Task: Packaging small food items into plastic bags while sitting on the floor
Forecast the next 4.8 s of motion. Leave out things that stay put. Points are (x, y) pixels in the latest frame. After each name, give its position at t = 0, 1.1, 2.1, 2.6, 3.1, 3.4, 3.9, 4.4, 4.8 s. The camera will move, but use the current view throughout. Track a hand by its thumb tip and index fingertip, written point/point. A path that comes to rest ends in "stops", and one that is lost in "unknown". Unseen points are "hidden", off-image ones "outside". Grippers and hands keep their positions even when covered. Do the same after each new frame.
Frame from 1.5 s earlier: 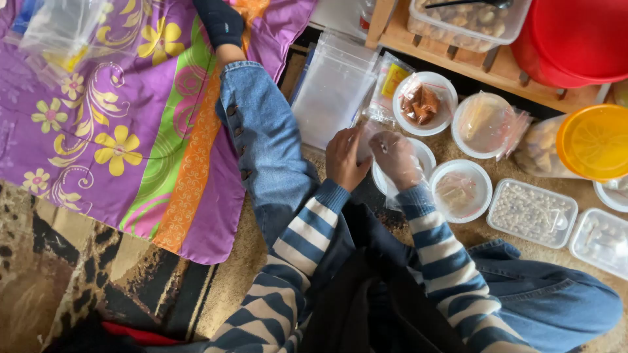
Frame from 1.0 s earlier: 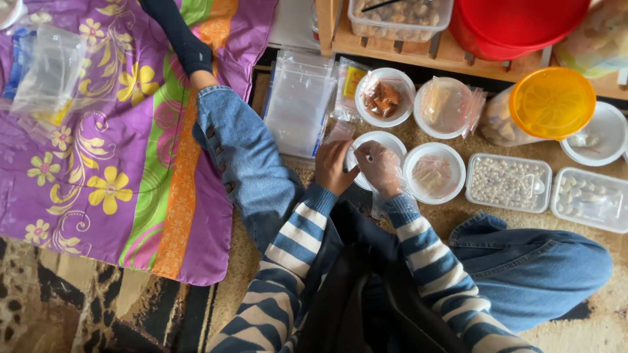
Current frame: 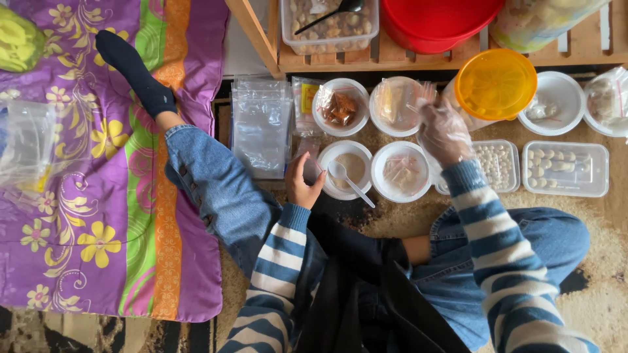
black plastic spoon: (330, 15) (356, 101) (355, 121) (363, 93) (365, 99) (360, 95) (357, 96) (354, 95) (360, 98)
small clear zip bag: (310, 171) (300, 158) (304, 161) (303, 154) (335, 119) (337, 119) (344, 114) (328, 121) (339, 121)
left hand: (324, 171)/(307, 151) (312, 161)/(292, 142) (315, 164)/(297, 146) (316, 156)/(296, 137) (351, 123)/(345, 117) (354, 120)/(344, 115) (352, 106)/(353, 95) (339, 114)/(337, 112) (350, 109)/(349, 105)
right hand: (427, 121)/(422, 107) (355, 119)/(358, 116) (369, 143)/(380, 136) (372, 117)/(376, 115) (378, 102)/(385, 101) (370, 90)/(375, 91) (366, 96)/(369, 97) (378, 92)/(382, 80) (463, 153)/(465, 133)

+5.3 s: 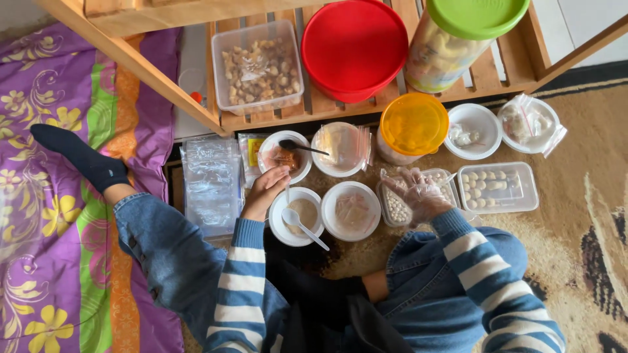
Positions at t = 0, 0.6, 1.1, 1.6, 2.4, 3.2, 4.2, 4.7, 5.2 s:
clear rectangular container lid: (417, 196) (426, 197) (428, 124) stops
small clear zip bag: (286, 189) (300, 205) (311, 219) (350, 196) (383, 189) (405, 171) (393, 176) (389, 183) (385, 181)
left hand: (293, 176)/(288, 165) (305, 192)/(302, 177) (315, 209)/(311, 193) (367, 199)/(356, 176) (391, 195)/(393, 163) (405, 171)/(401, 163) (391, 177)/(391, 175) (399, 196)/(398, 163) (396, 195)/(384, 167)
right hand: (410, 233)/(383, 178) (423, 188)/(403, 180) (443, 123)/(466, 109) (570, 149)/(551, 143) (389, 183)/(387, 182) (404, 171)/(406, 173) (397, 169)/(397, 169) (396, 178)/(392, 171) (475, 164)/(466, 166)

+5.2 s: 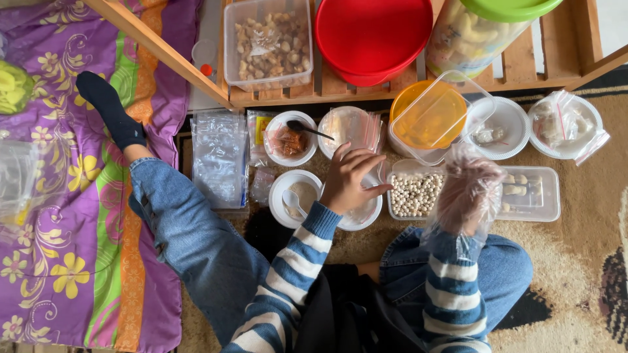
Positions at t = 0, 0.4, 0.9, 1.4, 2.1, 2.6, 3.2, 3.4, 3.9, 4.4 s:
small clear zip bag: (385, 173) (394, 170) (392, 174) (391, 179) (372, 188) (379, 195) (396, 198) (402, 198) (396, 193) (397, 194)
left hand: (394, 189)/(385, 157) (398, 183)/(385, 157) (398, 187)/(389, 163) (392, 187)/(384, 165) (383, 195)/(374, 173) (392, 204)/(383, 182) (404, 210)/(399, 189) (412, 210)/(404, 188) (404, 202)/(394, 181) (405, 204)/(397, 183)
right hand: (484, 164)/(474, 165) (465, 162)/(445, 165) (407, 163)/(404, 165) (413, 164)/(415, 167) (452, 165)/(457, 165) (466, 166)/(477, 169) (473, 165)/(480, 169) (465, 168)/(475, 169) (481, 167)/(485, 169) (476, 165)/(480, 169)

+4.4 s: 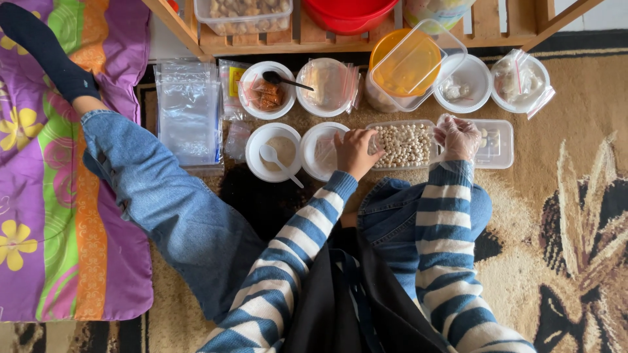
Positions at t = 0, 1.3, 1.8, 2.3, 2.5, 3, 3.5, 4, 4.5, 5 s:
left hand: (382, 154)/(375, 133) (379, 154)/(371, 133) (380, 155)/(371, 134) (378, 154)/(370, 134) (377, 154)/(369, 134) (378, 154)/(369, 134) (377, 155)/(370, 135) (377, 155)/(370, 136) (376, 154)/(368, 134) (371, 150)/(362, 125)
right hand: (448, 114)/(451, 119) (441, 117)/(443, 124) (436, 111)/(440, 119) (448, 109)/(445, 115) (438, 116)/(438, 121) (447, 116)/(445, 121) (428, 117)/(429, 121) (435, 113)/(435, 120) (417, 120)/(419, 125) (442, 115)/(442, 117)

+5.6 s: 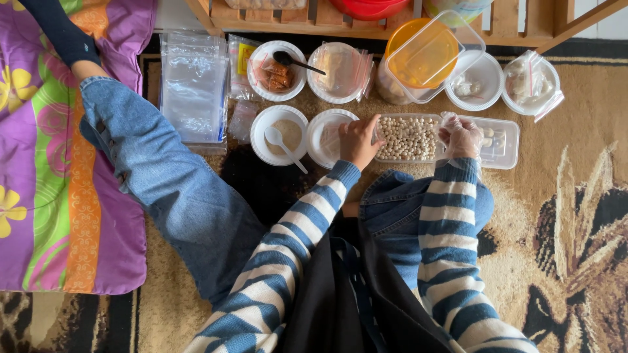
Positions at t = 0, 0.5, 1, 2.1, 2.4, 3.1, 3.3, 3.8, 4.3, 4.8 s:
right hand: (453, 114)/(452, 118) (441, 111)/(442, 116) (452, 107)/(452, 110) (454, 117)/(452, 118) (452, 114)/(451, 116) (449, 115)/(449, 120) (446, 112)/(446, 116) (444, 114)/(444, 118) (427, 113)/(429, 115) (433, 115)/(433, 116)

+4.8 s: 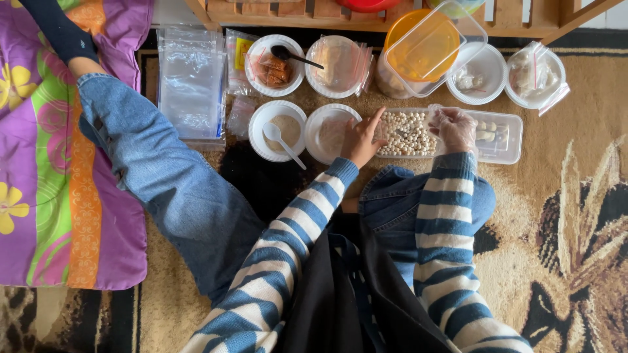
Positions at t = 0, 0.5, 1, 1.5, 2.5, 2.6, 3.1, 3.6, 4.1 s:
small clear zip bag: (381, 129) (381, 130) (384, 129) (386, 128) (379, 121) (379, 118) (387, 115) (382, 121) (384, 119)
left hand: (387, 143)/(383, 105) (389, 143)/(383, 106) (390, 143)/(382, 106) (393, 138)/(384, 101) (388, 133)/(379, 103) (389, 130)/(380, 98) (394, 129)/(388, 95) (389, 131)/(382, 102) (391, 133)/(385, 101)
right hand: (436, 108)/(435, 110) (447, 105)/(450, 112) (453, 105)/(455, 108) (435, 104)/(438, 107) (455, 96)/(455, 99) (452, 96)/(453, 99) (440, 92)/(443, 93) (437, 103)/(438, 100) (449, 96)/(450, 99)

